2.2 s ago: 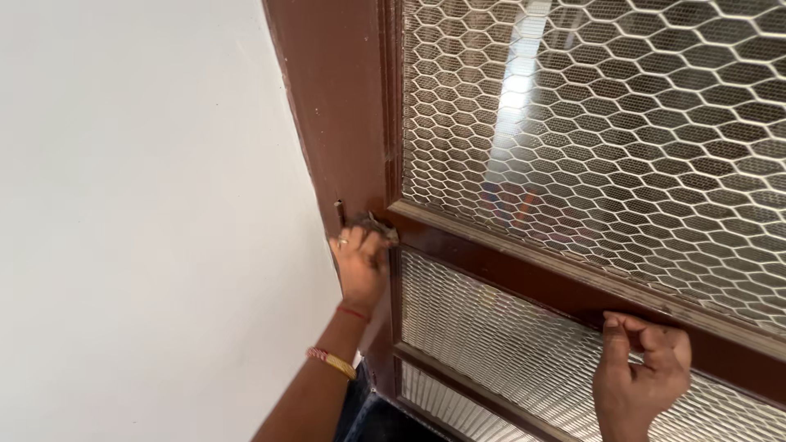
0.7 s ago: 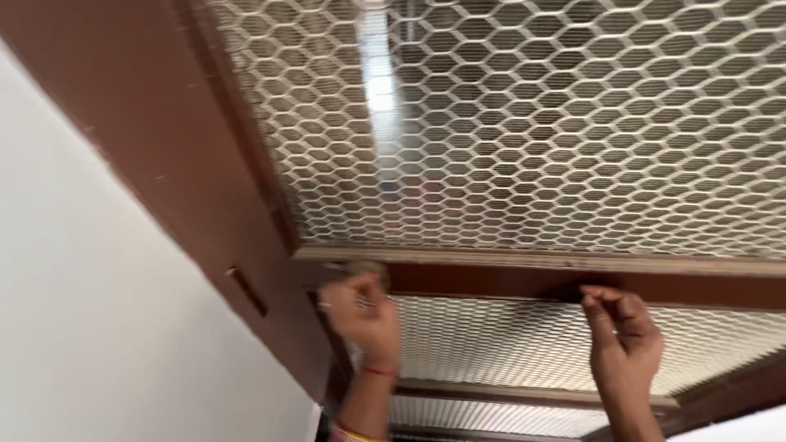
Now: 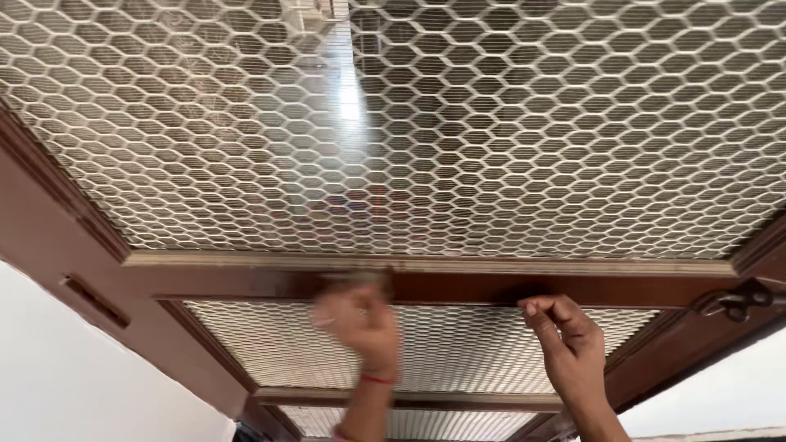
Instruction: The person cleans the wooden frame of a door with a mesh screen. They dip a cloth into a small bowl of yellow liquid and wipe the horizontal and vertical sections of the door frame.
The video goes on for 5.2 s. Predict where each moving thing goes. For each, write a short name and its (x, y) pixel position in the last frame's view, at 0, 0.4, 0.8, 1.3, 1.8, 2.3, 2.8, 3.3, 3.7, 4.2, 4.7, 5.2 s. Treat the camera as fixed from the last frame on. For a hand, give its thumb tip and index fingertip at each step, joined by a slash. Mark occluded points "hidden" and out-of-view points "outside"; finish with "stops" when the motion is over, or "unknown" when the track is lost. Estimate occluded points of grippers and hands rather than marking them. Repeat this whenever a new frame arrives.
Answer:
small brown cleaning cloth: (364, 282) (406, 289) (547, 281) (637, 276) (631, 292) (599, 277) (513, 271) (214, 281) (287, 281) (207, 340) (170, 275) (229, 269)
left hand: (373, 288)/(376, 292) (417, 297)/(406, 295) (542, 307)/(556, 292) (630, 297)/(637, 286) (637, 320)/(641, 308) (588, 301)/(593, 297) (500, 298)/(504, 296) (227, 299)/(237, 294) (276, 300)/(283, 302) (192, 327)/(191, 327) (154, 323)/(124, 292) (157, 296)/(92, 268)
right hand: (532, 309)/(526, 309) (572, 311)/(563, 311) (601, 325)/(592, 326) (678, 346)/(662, 346) (670, 350)/(654, 350) (661, 323)/(648, 331) (578, 298)/(557, 310) (480, 293)/(464, 303) (430, 304)/(416, 319) (280, 339)/(281, 317) (167, 280)/(165, 267) (235, 278)/(215, 271)

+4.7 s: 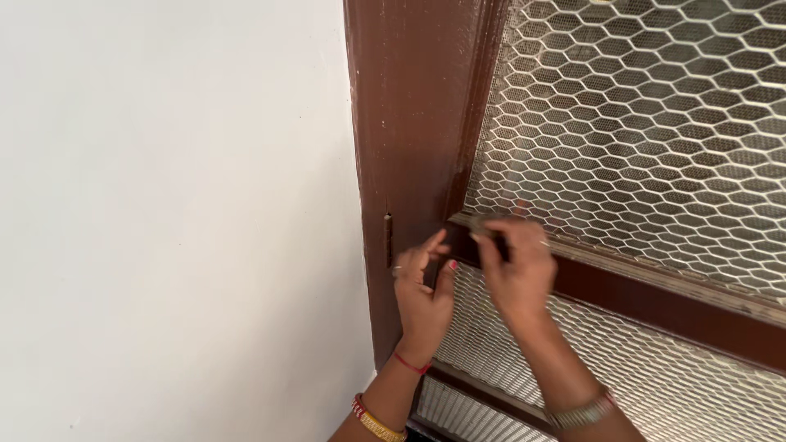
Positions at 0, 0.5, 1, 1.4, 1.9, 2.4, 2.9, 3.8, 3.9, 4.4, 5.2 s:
small brown cleaning cloth: (486, 233) (532, 245) (495, 233) (461, 219) (454, 223) (453, 216) (451, 217) (509, 221) (464, 216) (473, 221) (499, 234)
left hand: (454, 266)/(446, 234) (454, 245)/(428, 208) (452, 245)/(435, 206) (448, 247)/(439, 203) (466, 320)/(441, 277) (451, 335)/(429, 299) (443, 336)/(424, 304) (436, 334)/(420, 307) (446, 340)/(429, 309) (467, 293)/(455, 257) (484, 245)/(492, 227)
right hand: (480, 236)/(487, 225) (532, 253)/(522, 242) (499, 243)/(493, 237) (464, 224)/(459, 218) (471, 230)/(463, 225) (466, 229)/(460, 220) (464, 231)/(456, 223) (505, 232)/(494, 228) (478, 229)/(467, 223) (494, 232)/(484, 224) (517, 252)/(512, 230)

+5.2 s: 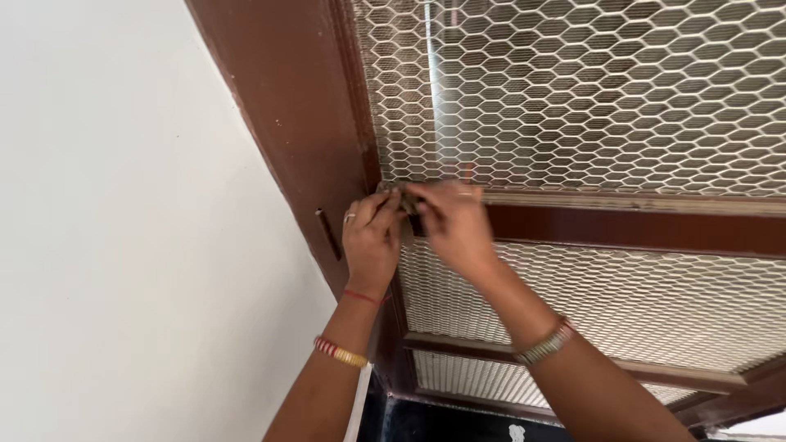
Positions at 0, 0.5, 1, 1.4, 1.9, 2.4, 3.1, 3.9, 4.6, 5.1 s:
small brown cleaning cloth: (403, 199) (475, 208) (447, 206) (414, 207) (475, 214) (395, 203) (425, 211) (476, 206) (492, 209) (477, 210)
left hand: (395, 213)/(394, 194) (455, 209)/(463, 203) (420, 217)/(430, 208) (392, 212)/(398, 209) (453, 213)/(462, 210) (380, 191)/(381, 186) (414, 207)/(433, 188) (455, 198)/(465, 183) (470, 207)/(490, 193) (451, 207)/(470, 194)
right hand: (423, 211)/(412, 192) (540, 232)/(535, 222) (550, 238)/(540, 231) (557, 246)/(547, 240) (561, 254)/(551, 247) (568, 262)/(558, 256) (570, 260)/(554, 255) (582, 264)/(559, 263) (574, 267)/(547, 265) (588, 277)/(561, 279)

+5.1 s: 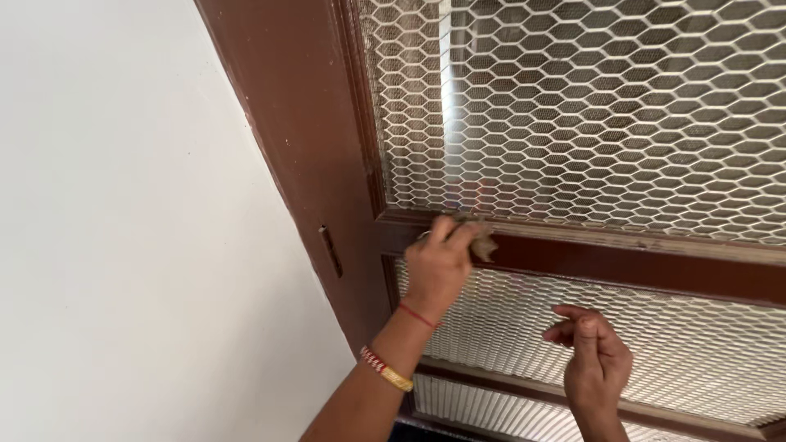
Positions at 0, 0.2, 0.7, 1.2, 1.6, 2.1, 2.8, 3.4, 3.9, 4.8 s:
small brown cleaning cloth: (480, 241) (429, 230) (502, 247) (569, 250) (462, 233) (444, 230) (483, 234) (503, 235) (471, 233) (468, 248)
left hand: (456, 235)/(475, 224) (416, 232)/(437, 214) (476, 236)/(501, 226) (540, 248)/(565, 241) (461, 229)/(469, 216) (439, 235)/(450, 216) (479, 237)/(491, 219) (490, 235)/(506, 221) (466, 230)/(480, 220) (448, 248)/(467, 237)
right hand: (591, 319)/(564, 318) (598, 320)/(570, 317) (631, 334)/(600, 332) (663, 313)/(631, 309) (695, 312)/(662, 317) (714, 305)/(683, 314) (725, 327)/(690, 333) (706, 323)/(671, 328) (685, 322)/(655, 328) (583, 325)/(555, 320)

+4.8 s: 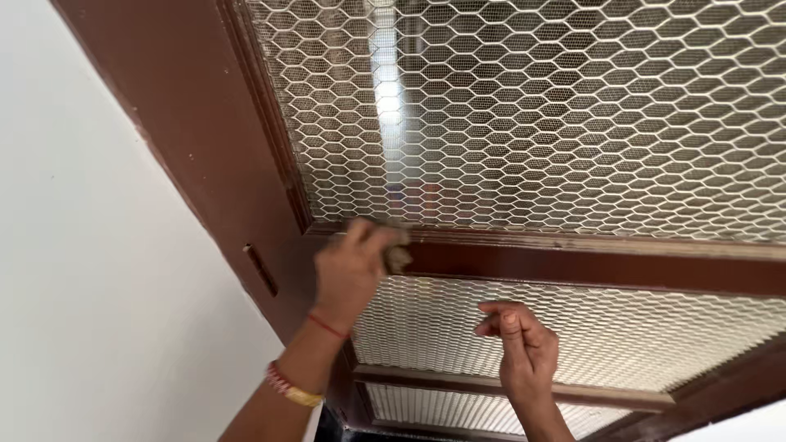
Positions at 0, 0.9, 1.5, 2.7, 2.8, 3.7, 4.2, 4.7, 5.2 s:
small brown cleaning cloth: (394, 249) (378, 256) (390, 246) (342, 242) (361, 242) (338, 245) (341, 242) (384, 247) (378, 250)
left hand: (375, 251)/(392, 239) (369, 253)/(379, 240) (370, 250)/(384, 237) (331, 241)/(344, 229) (346, 250)/(362, 239) (336, 248)/(338, 233) (336, 236)/(346, 228) (367, 254)/(381, 242) (362, 247)/(369, 238)
right hand: (509, 315)/(485, 312) (504, 305)/(479, 303) (477, 300)/(454, 303) (500, 301)/(472, 301) (495, 301)/(468, 302) (488, 294)/(462, 297) (488, 286)/(463, 292) (473, 295)/(446, 297) (448, 285)/(431, 284)

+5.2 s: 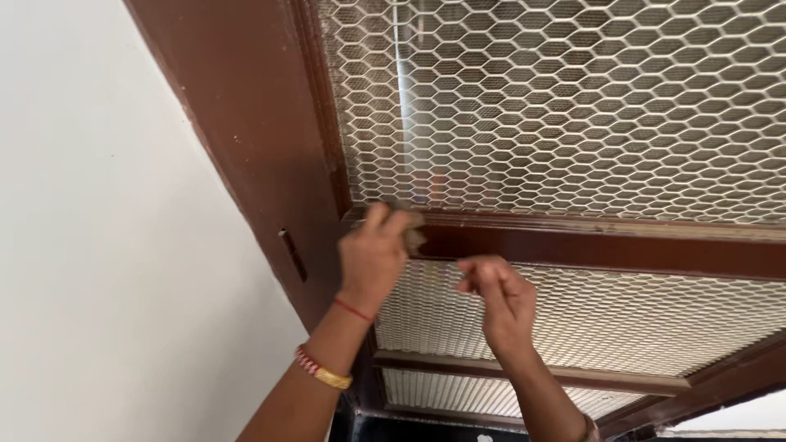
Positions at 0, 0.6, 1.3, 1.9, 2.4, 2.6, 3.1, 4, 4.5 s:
small brown cleaning cloth: (411, 231) (380, 209) (412, 232) (428, 221) (428, 223) (424, 226) (429, 229) (397, 227) (358, 225)
left hand: (395, 228)/(403, 219) (363, 216)/(361, 192) (347, 254)/(341, 235) (373, 257)/(367, 237) (382, 261)/(376, 240) (392, 265)/(388, 244) (390, 262)/(384, 241) (374, 251)/(353, 219) (374, 266)/(311, 215)
right hand: (483, 266)/(464, 265) (390, 219)/(381, 204) (416, 223)/(417, 220) (433, 217)/(429, 212) (434, 214)/(431, 209) (431, 214)/(429, 210) (434, 221)/(432, 215) (408, 214)/(402, 210) (372, 216)/(359, 210)

